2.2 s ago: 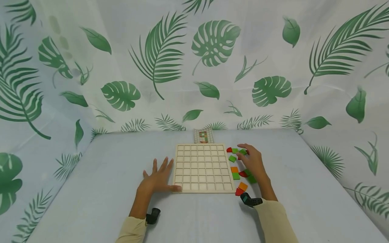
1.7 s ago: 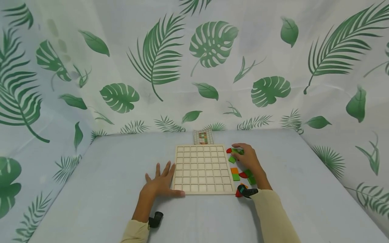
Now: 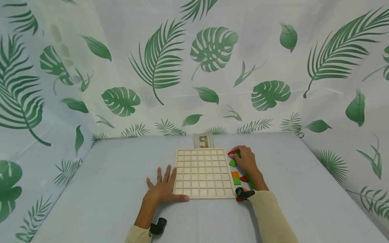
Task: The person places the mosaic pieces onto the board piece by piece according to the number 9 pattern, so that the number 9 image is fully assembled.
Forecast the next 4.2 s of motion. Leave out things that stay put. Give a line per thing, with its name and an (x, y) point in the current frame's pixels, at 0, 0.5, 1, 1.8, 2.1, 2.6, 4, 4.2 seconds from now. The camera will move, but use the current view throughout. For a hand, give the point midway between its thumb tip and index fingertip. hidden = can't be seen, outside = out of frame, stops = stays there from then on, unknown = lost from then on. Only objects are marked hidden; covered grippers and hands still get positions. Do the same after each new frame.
red quarter-circle mosaic piece: (231, 153) (232, 153) (228, 150) (208, 151) (203, 155) (198, 158) (194, 157) (194, 157)
right hand: (238, 153) (238, 152) (234, 150) (214, 151) (209, 155) (203, 157) stops

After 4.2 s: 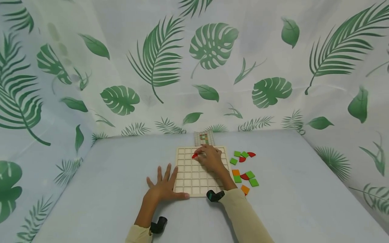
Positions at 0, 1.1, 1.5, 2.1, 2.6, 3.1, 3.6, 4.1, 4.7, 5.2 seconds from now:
right hand: (202, 155) (202, 155) (203, 155) (207, 152) (217, 149) (230, 147) (241, 149) (244, 153) (243, 152) (241, 150)

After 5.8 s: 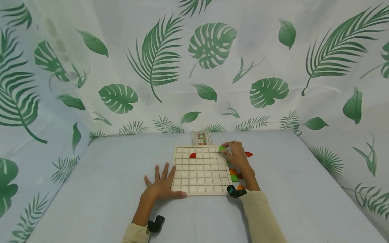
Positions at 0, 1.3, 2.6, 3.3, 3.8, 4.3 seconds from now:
green square mosaic piece: (222, 148) (208, 153) (200, 154) stops
right hand: (228, 148) (213, 153) (206, 153) stops

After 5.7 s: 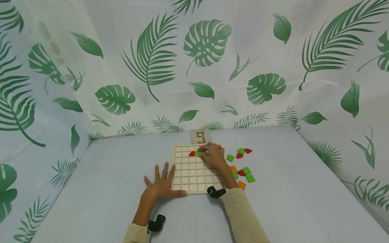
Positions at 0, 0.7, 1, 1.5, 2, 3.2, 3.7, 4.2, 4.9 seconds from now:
right hand: (205, 152) (206, 153) (208, 153) (219, 148) (233, 147) (251, 153) (253, 152) (253, 151) (247, 149)

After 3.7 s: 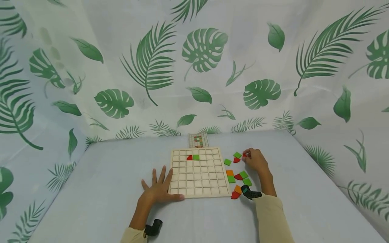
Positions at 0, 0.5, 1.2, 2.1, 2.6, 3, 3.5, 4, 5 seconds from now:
red quarter-circle mosaic piece: (246, 155) (246, 154) (240, 152) (227, 150) (222, 150) (217, 150) (209, 151) (206, 153) (203, 155)
right hand: (250, 156) (250, 155) (244, 153) (232, 150) (226, 150) (222, 150) (214, 152) (210, 154) (207, 156)

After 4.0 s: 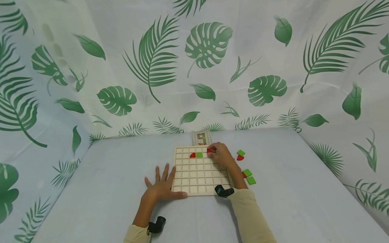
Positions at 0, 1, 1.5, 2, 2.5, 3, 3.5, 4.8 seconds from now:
right hand: (214, 151) (210, 154) (210, 154) (211, 154) (213, 153) (221, 149) (230, 148) (235, 157)

